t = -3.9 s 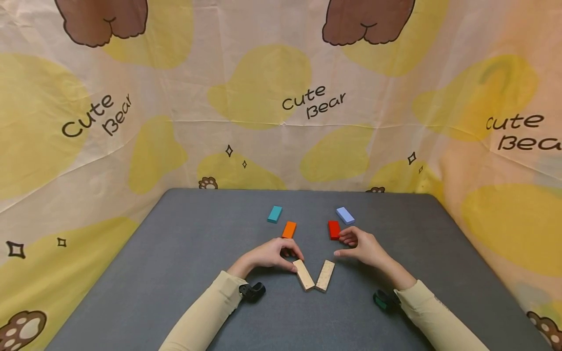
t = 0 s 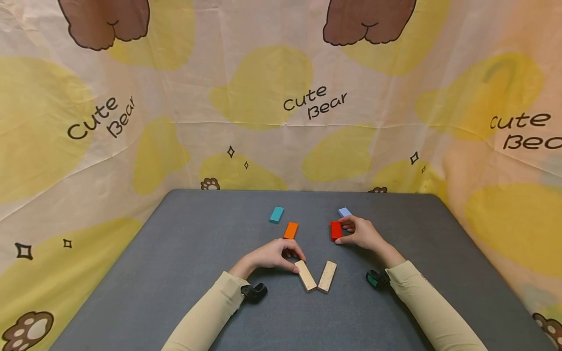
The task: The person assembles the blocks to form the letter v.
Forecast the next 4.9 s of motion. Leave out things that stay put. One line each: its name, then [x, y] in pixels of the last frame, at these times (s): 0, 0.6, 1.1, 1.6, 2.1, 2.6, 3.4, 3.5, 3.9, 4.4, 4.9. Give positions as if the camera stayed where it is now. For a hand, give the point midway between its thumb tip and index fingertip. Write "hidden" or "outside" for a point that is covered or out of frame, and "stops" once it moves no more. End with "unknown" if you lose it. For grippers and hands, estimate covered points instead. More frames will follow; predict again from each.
red block: [336, 230] [337, 230] [339, 231] [341, 232] [343, 232] [344, 235] [342, 241] [342, 241] [341, 244] stops
right hand: [335, 232] [336, 232] [337, 233] [340, 233] [342, 234] [343, 237] [341, 243] stops

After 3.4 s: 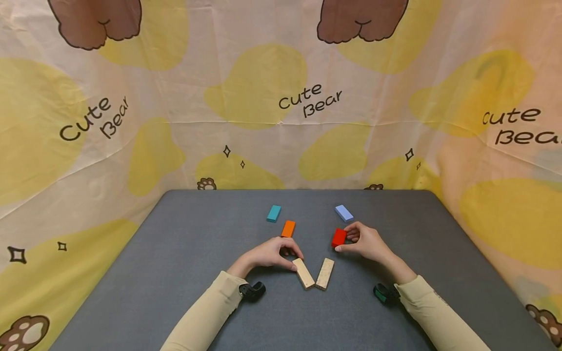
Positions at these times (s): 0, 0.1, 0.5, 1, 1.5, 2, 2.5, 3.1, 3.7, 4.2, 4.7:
red block: [339, 238] [339, 238] [338, 241] [337, 242] [336, 243] [335, 245] [334, 246] stops

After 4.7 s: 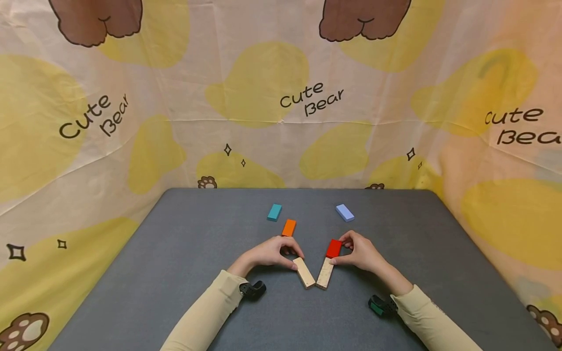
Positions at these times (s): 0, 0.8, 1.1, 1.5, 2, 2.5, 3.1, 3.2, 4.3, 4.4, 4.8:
right hand: [333, 252] [334, 251] [333, 252] [333, 251] [337, 246] [340, 234] [344, 221] [344, 220] [348, 211] [347, 211] [343, 212]

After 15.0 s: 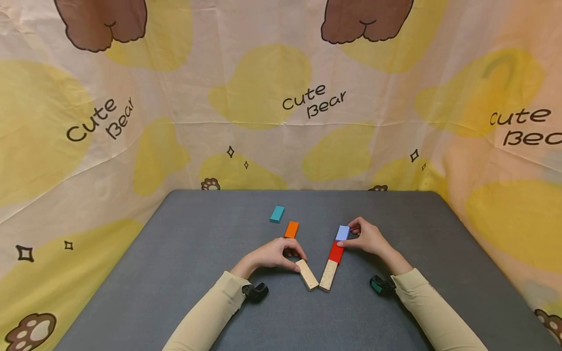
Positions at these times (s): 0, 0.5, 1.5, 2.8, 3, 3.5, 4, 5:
left hand: [300, 266] [300, 266] [300, 266] [296, 243] [295, 235] [292, 230] stops

